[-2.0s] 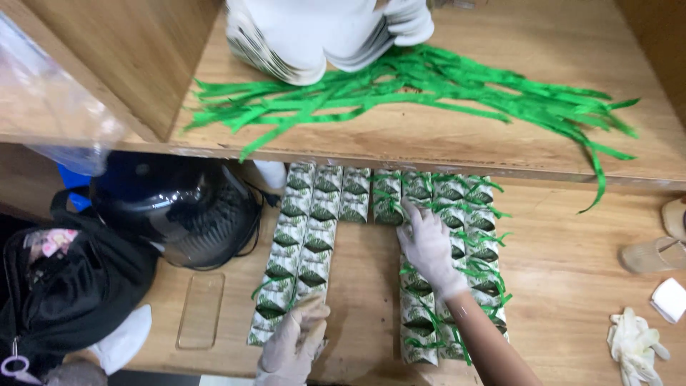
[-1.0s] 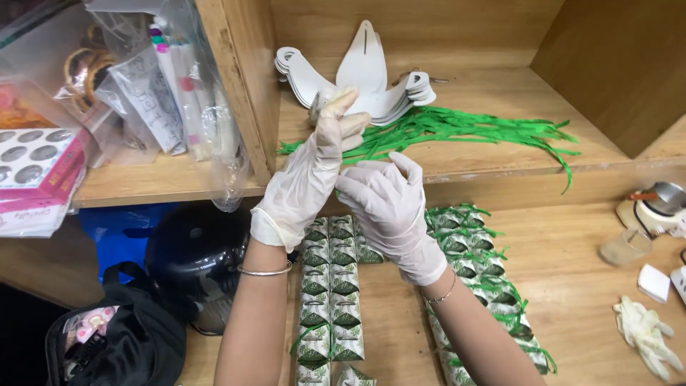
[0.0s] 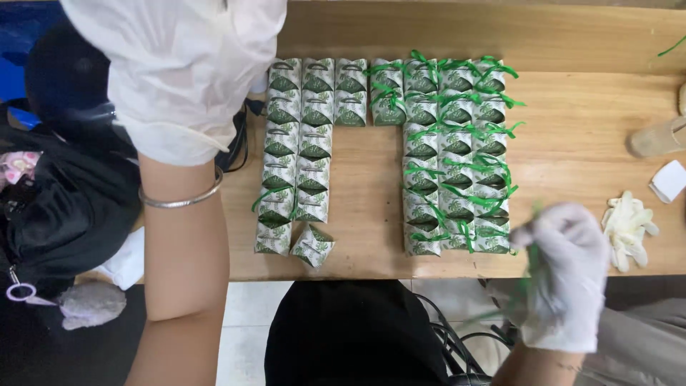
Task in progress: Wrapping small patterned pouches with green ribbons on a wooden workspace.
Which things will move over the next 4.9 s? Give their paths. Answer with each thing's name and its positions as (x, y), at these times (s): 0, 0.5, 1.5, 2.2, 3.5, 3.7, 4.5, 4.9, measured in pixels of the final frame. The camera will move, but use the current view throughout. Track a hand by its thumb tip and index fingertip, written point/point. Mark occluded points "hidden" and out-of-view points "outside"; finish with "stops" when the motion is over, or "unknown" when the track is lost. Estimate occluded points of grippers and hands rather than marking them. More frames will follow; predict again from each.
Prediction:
green leaf-patterned pouch: (350, 109) (350, 109) (370, 192) (371, 199) (374, 203) (373, 204) stops
green ribbon: (531, 268) (434, 179) (381, 190) (382, 219) (397, 209) (387, 204) (390, 190) (384, 187)
left hand: (228, 27)/outside (338, 129)/(334, 108) (371, 193)/(366, 188) (367, 200)/(368, 194) (371, 185)/(368, 164) (374, 185)/(375, 177) (380, 189)/(382, 179) (381, 191)/(384, 181)
right hand: (545, 226)/(544, 233) (448, 175)/(447, 163) (382, 189)/(383, 190) (377, 201)/(374, 199) (405, 210)/(398, 197) (396, 204)/(395, 197) (396, 182)/(387, 187) (387, 189)/(383, 195)

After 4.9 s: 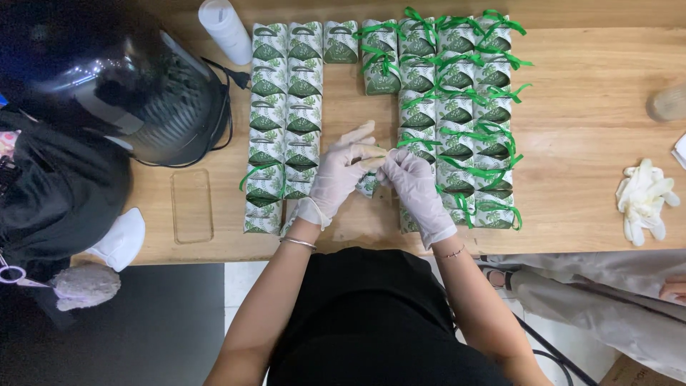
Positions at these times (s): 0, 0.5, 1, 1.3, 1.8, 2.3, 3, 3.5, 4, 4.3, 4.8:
green ribbon: (383, 159) (377, 164) (370, 164) (375, 170) (376, 178) (370, 177) (372, 176) (370, 174) (363, 175) stops
left hand: (379, 164)/(382, 152) (372, 158)/(364, 150) (379, 171)/(366, 151) (380, 173)/(367, 165) (377, 171)/(370, 166) (367, 164)/(363, 163) (370, 170)/(365, 167) (354, 165)/(350, 162) (313, 156)/(305, 157) (308, 158)/(300, 158) (300, 160)/(296, 158)
right hand: (386, 161)/(381, 168) (375, 174)/(376, 152) (384, 176)/(372, 157) (383, 177)/(378, 164) (385, 176)/(382, 167) (378, 178)/(378, 175) (378, 182)/(382, 179) (394, 178)/(398, 180) (419, 196)/(426, 200) (426, 191)/(432, 192) (430, 181)/(437, 185)

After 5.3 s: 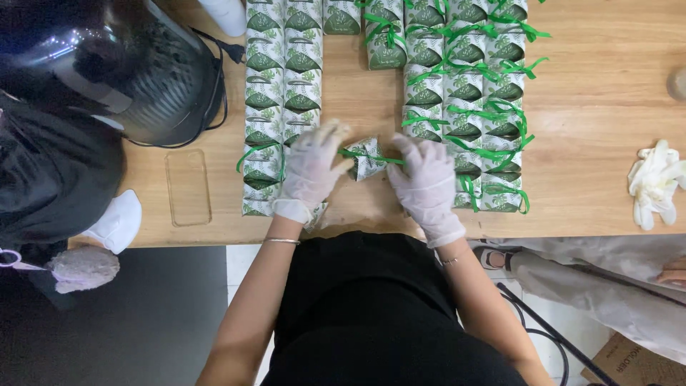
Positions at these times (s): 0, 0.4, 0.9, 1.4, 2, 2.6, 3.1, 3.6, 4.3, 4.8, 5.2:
left hand: (348, 161)/(343, 130) (346, 165)/(347, 157) (358, 156)/(359, 161) (348, 152)/(352, 146) (357, 157)/(348, 148) (356, 157)/(354, 148) (359, 160)/(358, 137) (358, 156)/(355, 153) (360, 160)/(355, 159) (352, 156)/(350, 154) (351, 149)/(355, 151)
right hand: (393, 164)/(404, 135) (383, 167)/(386, 158) (380, 158)/(377, 158) (374, 154)/(364, 150) (370, 152)/(365, 145) (366, 150)/(366, 145) (364, 154)/(363, 147) (362, 156)/(367, 146) (369, 161)/(365, 151) (386, 136)/(386, 133) (364, 162)/(371, 160)

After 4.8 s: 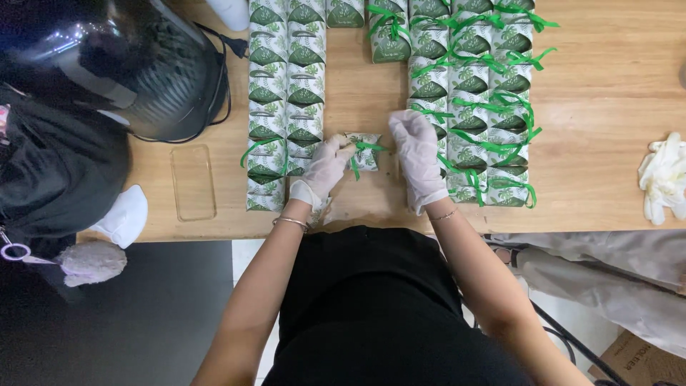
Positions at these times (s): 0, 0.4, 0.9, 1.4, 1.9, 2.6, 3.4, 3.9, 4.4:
left hand: (353, 148)/(351, 146) (352, 140)/(356, 142) (351, 141)/(355, 148) (355, 147)/(344, 160) (353, 142)/(350, 153) (359, 147)/(362, 151) (347, 140)/(349, 143) (340, 140)/(344, 143) (340, 140)/(344, 143)
right hand: (387, 126)/(387, 123) (364, 153)/(372, 151) (361, 152)/(365, 147) (365, 150)/(368, 145) (366, 158)/(372, 154) (367, 153)/(371, 149) (383, 152)/(388, 145) stops

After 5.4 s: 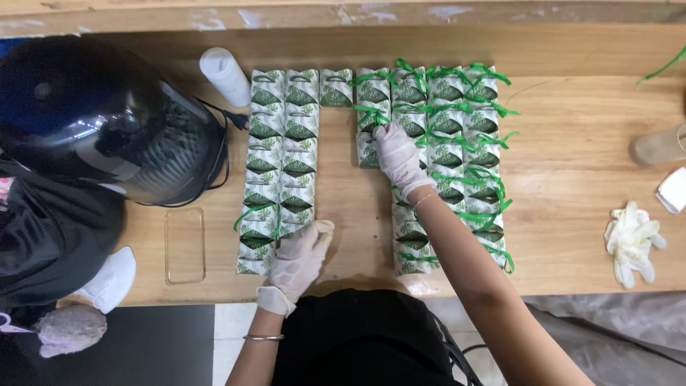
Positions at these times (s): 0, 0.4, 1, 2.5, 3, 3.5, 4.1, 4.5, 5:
green leaf-patterned pouch: (371, 150) (369, 136) (359, 141) stops
green ribbon: (374, 135) (373, 120) (362, 128) stops
green ribbon: hidden hidden hidden hidden hidden (589, 190) (379, 190) (371, 213) (361, 198)
left hand: (327, 238)/(327, 230) (334, 236)/(332, 212) unknown
right hand: (375, 143)/(380, 134) (371, 144)/(378, 121) (561, 165)/(597, 157) unknown

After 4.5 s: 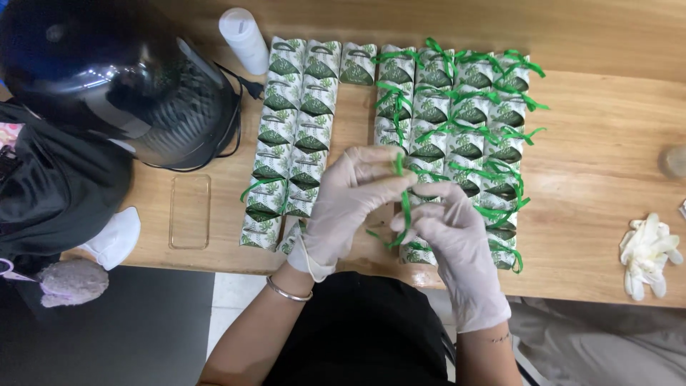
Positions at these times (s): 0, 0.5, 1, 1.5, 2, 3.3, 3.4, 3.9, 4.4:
green leaf-patterned pouch: (358, 64) (358, 64) (358, 64) (358, 64) hidden (370, 202) (370, 204) (364, 216) (352, 236)
green ribbon: (405, 209) (394, 194) (359, 180) (372, 167) (428, 182) (385, 189) (385, 191) (379, 205) (370, 233)
left hand: (405, 185)/(395, 156) (378, 168)/(370, 144) (292, 131)/(274, 118) (289, 147)/(274, 136) (349, 141)/(333, 109) (363, 209)/(364, 200) (362, 210)/(366, 201) (355, 218)/(351, 215) (332, 218)/(345, 212)
right hand: (415, 219)/(422, 197) (415, 219)/(407, 216) (436, 223)/(429, 225) (484, 181)/(483, 181) (490, 185)/(487, 173) (368, 209)/(367, 210) (368, 210)/(365, 212) (372, 225)/(370, 218) (409, 238)/(408, 240)

